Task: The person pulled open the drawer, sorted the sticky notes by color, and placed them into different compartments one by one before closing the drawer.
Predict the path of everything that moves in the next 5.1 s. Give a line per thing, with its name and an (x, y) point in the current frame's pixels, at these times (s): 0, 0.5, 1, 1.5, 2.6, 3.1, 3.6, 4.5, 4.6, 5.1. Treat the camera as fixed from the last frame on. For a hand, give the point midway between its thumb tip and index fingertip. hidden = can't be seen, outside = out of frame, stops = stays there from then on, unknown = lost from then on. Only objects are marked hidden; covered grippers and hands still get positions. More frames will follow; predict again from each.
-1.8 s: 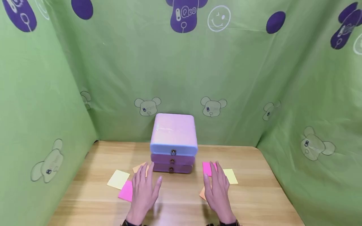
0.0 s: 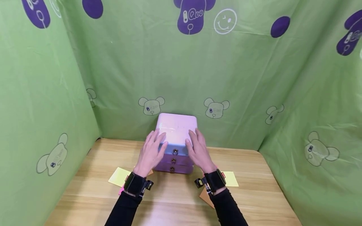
left hand: (175, 137) (177, 139) (177, 140) (177, 140) (178, 142) (179, 142) stops

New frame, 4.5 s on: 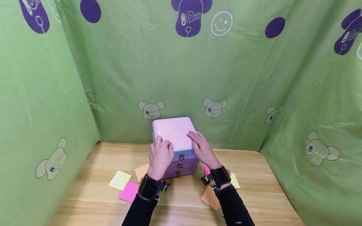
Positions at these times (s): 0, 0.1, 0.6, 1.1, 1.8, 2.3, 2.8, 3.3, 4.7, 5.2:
right hand: (199, 137) (199, 137) (195, 137) (200, 147) (196, 159) (189, 164) stops

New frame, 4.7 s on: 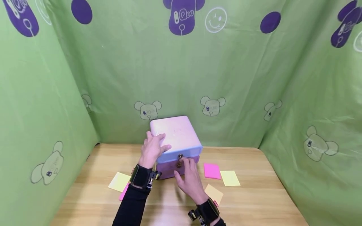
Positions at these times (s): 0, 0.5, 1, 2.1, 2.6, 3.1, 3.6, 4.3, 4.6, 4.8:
light blue drawer: (180, 154) (180, 155) (180, 156) (181, 160) (181, 161) (181, 162) (181, 163) stops
right hand: (186, 166) (187, 166) (187, 168) (188, 174) (189, 176) (190, 178) (190, 179) (190, 183) stops

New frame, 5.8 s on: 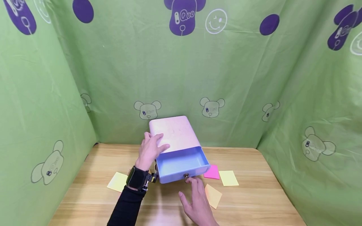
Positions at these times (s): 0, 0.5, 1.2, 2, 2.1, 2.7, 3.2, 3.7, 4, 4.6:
pink sticky note pad: (123, 197) (123, 197) (123, 197) (123, 197) (123, 197) (123, 197) (123, 197) (123, 197) (123, 197) (133, 197)
left hand: (175, 139) (174, 138) (170, 138) (168, 170) (167, 173) (159, 181) (149, 183) (146, 190) stops
right hand: (192, 186) (195, 184) (199, 180) (198, 181) (198, 181) (208, 165) (207, 153) (203, 146) (202, 146) unknown

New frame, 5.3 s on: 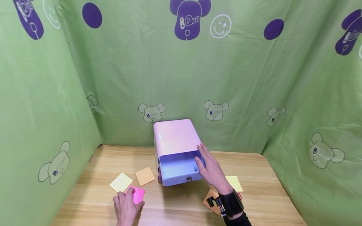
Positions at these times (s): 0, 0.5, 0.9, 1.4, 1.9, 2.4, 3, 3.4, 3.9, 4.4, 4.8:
pink sticky note pad: (135, 195) (135, 193) (133, 193) (133, 193) (133, 194) (134, 192) (133, 186) (124, 181) (121, 178) (123, 173) (132, 169)
left hand: (148, 195) (149, 193) (142, 191) (138, 189) (139, 191) (140, 191) (137, 187) (130, 183) (129, 178) (130, 173) (139, 170)

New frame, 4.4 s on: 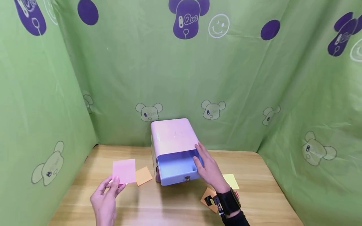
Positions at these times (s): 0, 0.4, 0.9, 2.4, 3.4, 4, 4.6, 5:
pink sticky note pad: (124, 171) (133, 168) (145, 162) (166, 161) (175, 162) (178, 163) (181, 165) (183, 165)
left hand: (128, 173) (137, 170) (148, 165) (169, 160) (179, 160) (183, 163) (186, 164) (187, 162)

